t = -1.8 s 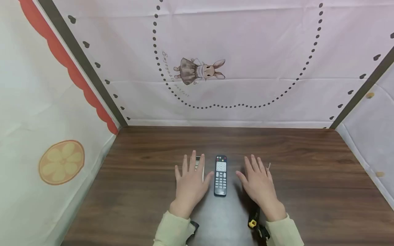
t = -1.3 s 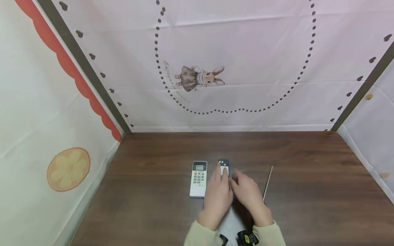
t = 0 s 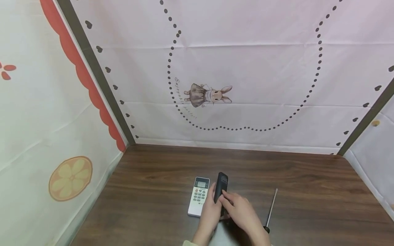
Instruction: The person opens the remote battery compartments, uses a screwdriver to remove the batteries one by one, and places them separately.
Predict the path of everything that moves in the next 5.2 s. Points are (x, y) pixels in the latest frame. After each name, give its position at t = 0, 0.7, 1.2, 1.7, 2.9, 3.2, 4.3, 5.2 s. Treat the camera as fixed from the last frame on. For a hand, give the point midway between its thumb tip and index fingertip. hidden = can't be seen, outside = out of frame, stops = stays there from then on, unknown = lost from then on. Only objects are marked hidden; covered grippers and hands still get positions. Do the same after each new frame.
black battery cover: hidden hidden hidden hidden (221, 200) (221, 200) (237, 203) (239, 202)
right hand: (213, 193) (217, 191) (217, 191) (217, 193) (217, 192) (216, 192) (231, 195) (231, 195)

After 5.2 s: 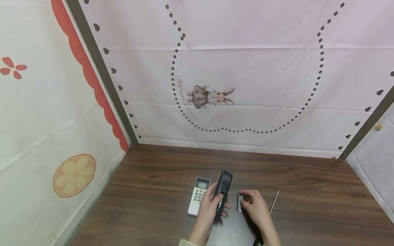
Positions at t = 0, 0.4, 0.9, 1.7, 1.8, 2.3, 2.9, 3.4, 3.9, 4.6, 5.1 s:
right hand: (232, 196) (232, 194) (224, 193) (214, 197) (214, 197) (216, 196) (218, 196) (216, 200) (214, 197) (217, 196) (219, 196)

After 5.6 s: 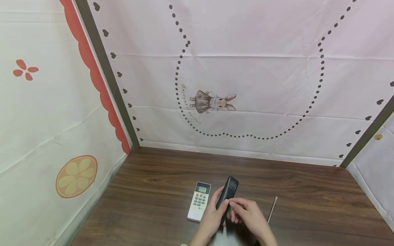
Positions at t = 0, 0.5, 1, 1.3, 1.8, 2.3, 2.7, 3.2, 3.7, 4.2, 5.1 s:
black remote control: (227, 197) (226, 196) (218, 194) (216, 193) (216, 191) (213, 189) (215, 190) (217, 190) (215, 190) (216, 188) (210, 185)
black-handled screwdriver: (268, 222) (268, 222) (268, 222) (268, 222) (268, 222) (268, 222) (268, 222) (268, 222) (267, 223) (268, 224) (240, 212)
left hand: (217, 191) (217, 191) (209, 187) (207, 187) (205, 186) (202, 187) (204, 186) (206, 186) (202, 183) stops
right hand: (220, 201) (217, 205) (213, 197) (210, 199) (209, 201) (208, 204) (211, 201) (235, 204) (244, 231) (245, 237) (244, 225)

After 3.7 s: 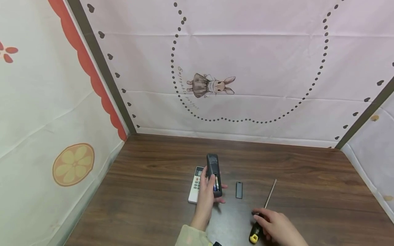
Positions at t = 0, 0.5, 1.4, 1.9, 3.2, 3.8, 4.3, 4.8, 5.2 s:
black remote control: (214, 176) (215, 174) (210, 171) (210, 172) (213, 173) (217, 175) (221, 175) (228, 182) (230, 183)
black-handled screwdriver: (265, 206) (266, 207) (239, 196) (245, 200) (253, 199) (255, 192) (260, 179) (269, 180) (276, 184)
left hand: (202, 169) (204, 170) (202, 169) (202, 171) (205, 172) (210, 174) (216, 177) (222, 185) (223, 188)
right hand: (243, 213) (243, 219) (243, 208) (246, 207) (254, 203) (254, 193) (259, 176) (274, 180) (278, 180)

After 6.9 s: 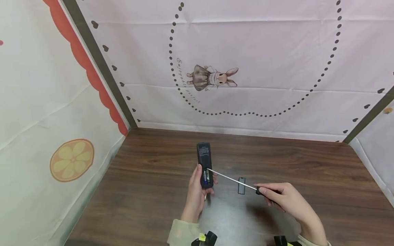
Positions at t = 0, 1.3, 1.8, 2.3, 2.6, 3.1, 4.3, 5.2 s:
black-handled screwdriver: (249, 187) (252, 192) (253, 193) (255, 193) (256, 192) (254, 188) (249, 200) (241, 198)
left hand: (196, 165) (205, 171) (205, 170) (206, 170) (205, 170) (202, 168) (207, 170) (200, 167)
right hand: (250, 187) (251, 193) (253, 193) (255, 194) (255, 193) (254, 190) (249, 199) (240, 199)

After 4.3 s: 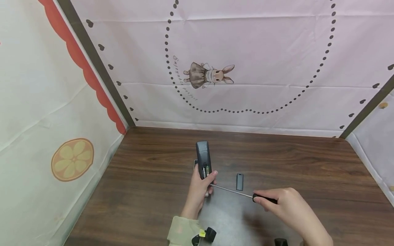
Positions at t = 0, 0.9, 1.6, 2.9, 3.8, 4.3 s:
black remote control: (204, 164) (198, 165) (195, 165) (197, 165) (222, 168) (220, 169)
black-handled screwdriver: (246, 195) (238, 194) (237, 192) (244, 191) (261, 178) (267, 178)
left hand: (204, 167) (198, 164) (195, 164) (190, 162) (213, 174) (210, 173)
right hand: (246, 195) (236, 195) (236, 193) (242, 191) (262, 181) (268, 181)

